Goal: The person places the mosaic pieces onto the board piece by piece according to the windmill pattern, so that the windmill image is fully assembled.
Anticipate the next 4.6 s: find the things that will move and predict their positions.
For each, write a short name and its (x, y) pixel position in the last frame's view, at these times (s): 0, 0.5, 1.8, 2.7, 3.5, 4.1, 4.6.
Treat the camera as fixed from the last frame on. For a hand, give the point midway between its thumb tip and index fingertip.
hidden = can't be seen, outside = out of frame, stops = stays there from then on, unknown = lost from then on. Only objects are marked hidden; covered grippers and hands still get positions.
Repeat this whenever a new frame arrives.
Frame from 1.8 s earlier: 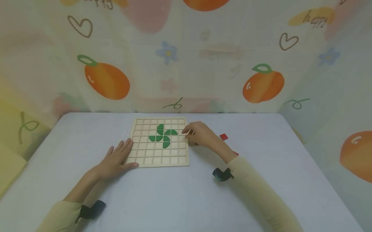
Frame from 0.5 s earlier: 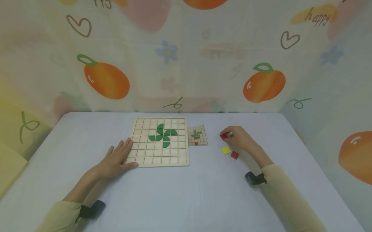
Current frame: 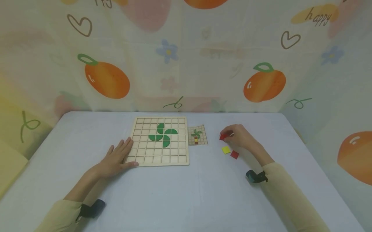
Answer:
red square tile: (223, 136) (215, 131) (180, 136) (161, 143) stops
right hand: (218, 137) (210, 131) (177, 135) (157, 142) (155, 143) (161, 144) (187, 143)

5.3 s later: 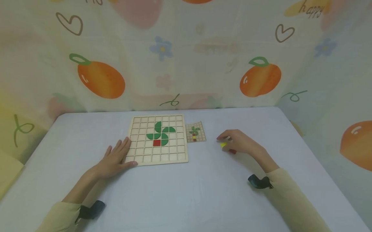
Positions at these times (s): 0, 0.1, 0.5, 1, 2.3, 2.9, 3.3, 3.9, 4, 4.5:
yellow square tile: (223, 145) (223, 145) (225, 145) (220, 141) (184, 144) (166, 149) (158, 149) stops
right hand: (216, 144) (218, 145) (219, 146) (216, 140) (179, 143) (161, 147) (154, 147) stops

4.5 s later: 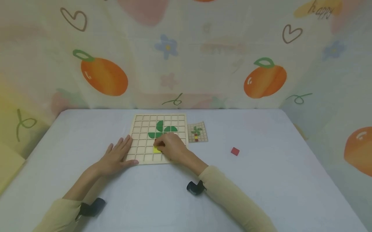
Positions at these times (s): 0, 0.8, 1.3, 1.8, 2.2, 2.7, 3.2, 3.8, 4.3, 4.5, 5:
red square tile: (235, 151) (235, 151) (234, 151) (234, 150) (234, 150) (235, 149) (230, 148) (214, 145) (202, 145) (195, 146) (177, 148)
right hand: (153, 146) (168, 145) (194, 140) (215, 143) (227, 148) (228, 149) (225, 148) (209, 145) (197, 144) (190, 144) (173, 148)

